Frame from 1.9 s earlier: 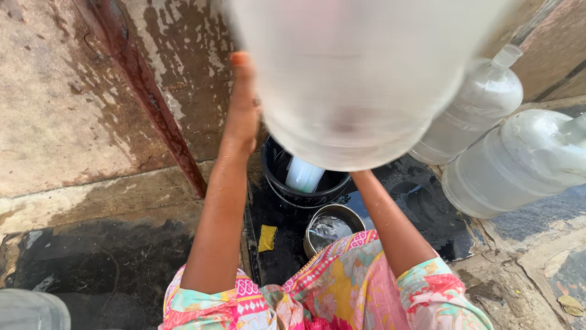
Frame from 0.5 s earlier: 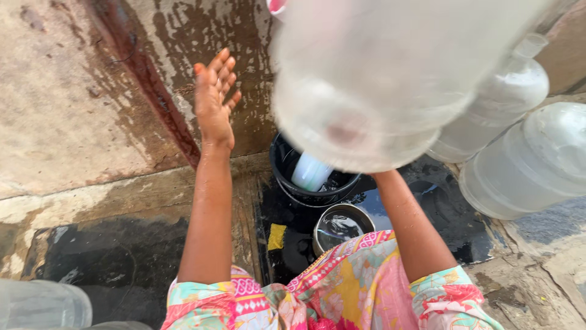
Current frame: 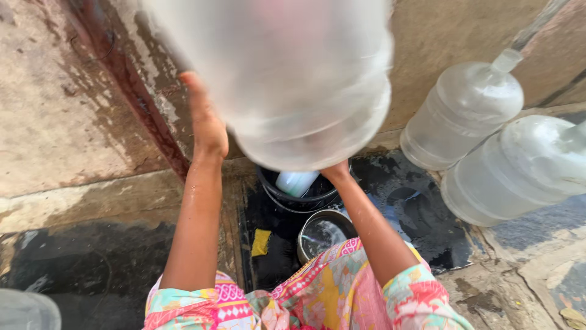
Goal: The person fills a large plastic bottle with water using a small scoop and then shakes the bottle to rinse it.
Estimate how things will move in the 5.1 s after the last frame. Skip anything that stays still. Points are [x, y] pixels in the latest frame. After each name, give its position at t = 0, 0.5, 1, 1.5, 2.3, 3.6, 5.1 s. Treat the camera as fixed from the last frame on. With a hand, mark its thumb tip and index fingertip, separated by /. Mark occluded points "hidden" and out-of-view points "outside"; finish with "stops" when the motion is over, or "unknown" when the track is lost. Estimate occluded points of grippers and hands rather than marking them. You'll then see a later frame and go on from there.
large clear plastic bottle: [288, 64] [364, 55] [396, 41] [390, 31] [329, 26] [40, 264] hidden
left hand: [184, 81]/[194, 61] [282, 135]/[298, 132] [272, 119]/[306, 123] [277, 124]/[305, 127] [283, 136]/[302, 141] [6, 179]/outside unknown
right hand: [311, 143]/[313, 136] [300, 129]/[302, 121] [298, 130]/[302, 119] [311, 115]/[316, 108] [295, 126]/[306, 114] [322, 155]/[315, 161] [535, 151]/[585, 133]

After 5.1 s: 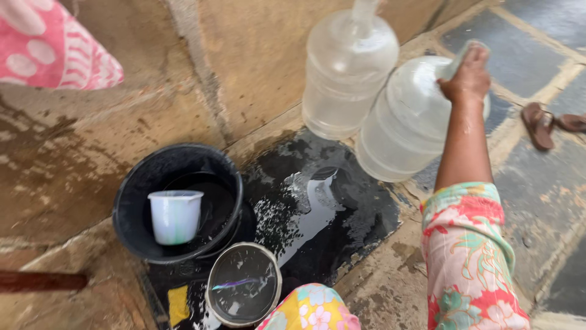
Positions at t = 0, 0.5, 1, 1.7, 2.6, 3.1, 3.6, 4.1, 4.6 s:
large clear plastic bottle: [412, 117] [388, 115] outside outside outside outside outside outside outside
white plastic scoop mug: [175, 216] [175, 216] [175, 216] [175, 216] [238, 180] [227, 167] [148, 196] [33, 243] outside
right hand: [436, 79]/[476, 45] [431, 61]/[446, 61] outside [69, 243]/[48, 230] [221, 189]/[228, 175] [227, 164]/[231, 151] [131, 201]/[148, 169] [43, 264]/[54, 219] outside/[15, 239]

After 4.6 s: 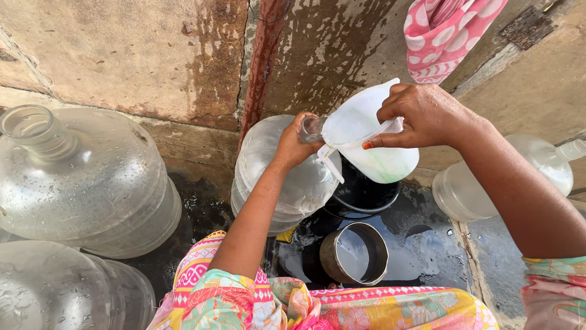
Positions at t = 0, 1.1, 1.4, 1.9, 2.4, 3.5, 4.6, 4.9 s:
large clear plastic bottle: [284, 174] [285, 173] [289, 173] [291, 178] [289, 174] [328, 117] [369, 103] [323, 145]
white plastic scoop mug: [371, 133] [370, 121] [378, 129] [375, 182] [381, 205] stops
left hand: [325, 144]/[315, 119] [326, 142]/[315, 117] [330, 146]/[314, 119] [286, 164]/[255, 131] [227, 163]/[222, 161] [229, 196]/[239, 169] [282, 108]/[271, 69] [279, 106]/[246, 106]
right hand: [372, 149]/[388, 127] [349, 143]/[369, 114] [379, 135]/[398, 115] [375, 191]/[380, 185] [289, 136]/[312, 102] [425, 21]/outside [465, 174]/[450, 163] [429, 176]/[408, 188]

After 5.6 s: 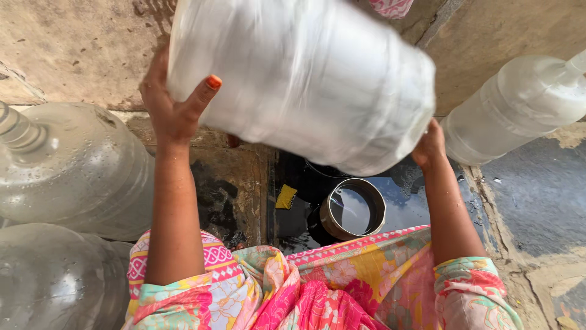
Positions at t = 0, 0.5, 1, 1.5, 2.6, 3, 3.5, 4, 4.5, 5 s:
large clear plastic bottle: [298, 78] [285, 125] [297, 73] [294, 77] [326, 47] [299, 117] [325, 54] [290, 143] [313, 54] [278, 151]
left hand: [205, 80]/[192, 48] [201, 96]/[187, 108] [200, 91]/[172, 50] [158, 91]/[159, 73] [160, 103]/[139, 53] [218, 100]/[190, 98] [152, 89]/[138, 69] [216, 105]/[188, 117] [185, 108]/[157, 55] [207, 103]/[177, 128]
right hand: [430, 110]/[410, 107] [412, 121]/[401, 134] [434, 107]/[414, 107] [438, 107]/[426, 109] [501, 95]/[446, 101] [420, 117]/[400, 142] [475, 103]/[458, 90] [409, 124]/[400, 152] [453, 101]/[432, 89] [395, 135]/[389, 165]

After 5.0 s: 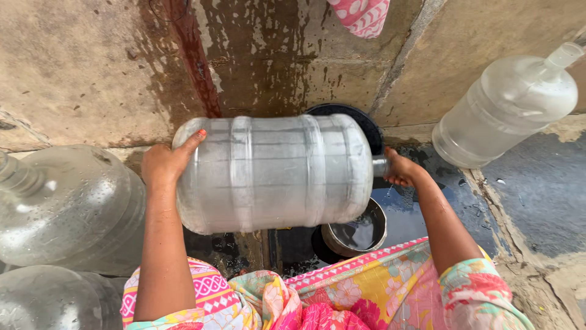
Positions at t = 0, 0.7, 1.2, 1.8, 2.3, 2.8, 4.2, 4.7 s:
large clear plastic bottle: [275, 172] [282, 108] [290, 80] [284, 171] [304, 80] [296, 161] [416, 55] [383, 48]
left hand: [201, 133]/[176, 158] [201, 125]/[181, 116] [162, 120]/[158, 91] [221, 126]/[194, 142] [197, 100]/[175, 71] [227, 122]/[207, 143] outside [314, 134]/[325, 127]
right hand: [390, 147]/[388, 176] [420, 120]/[404, 132] [452, 107]/[436, 100] [402, 140]/[394, 166] [434, 108]/[416, 101] [413, 141]/[409, 155] [368, 125]/[357, 133] [328, 123]/[328, 120]

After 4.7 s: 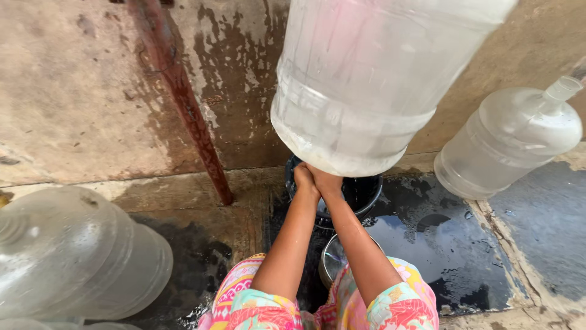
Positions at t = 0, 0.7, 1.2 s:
large clear plastic bottle: [371, 73] [368, 62] [370, 78]
left hand: [307, 161]/[318, 153] [312, 162]/[322, 155] [317, 150]/[326, 143]
right hand: [313, 153]/[316, 150] [317, 141]/[329, 134] [316, 146]/[321, 140]

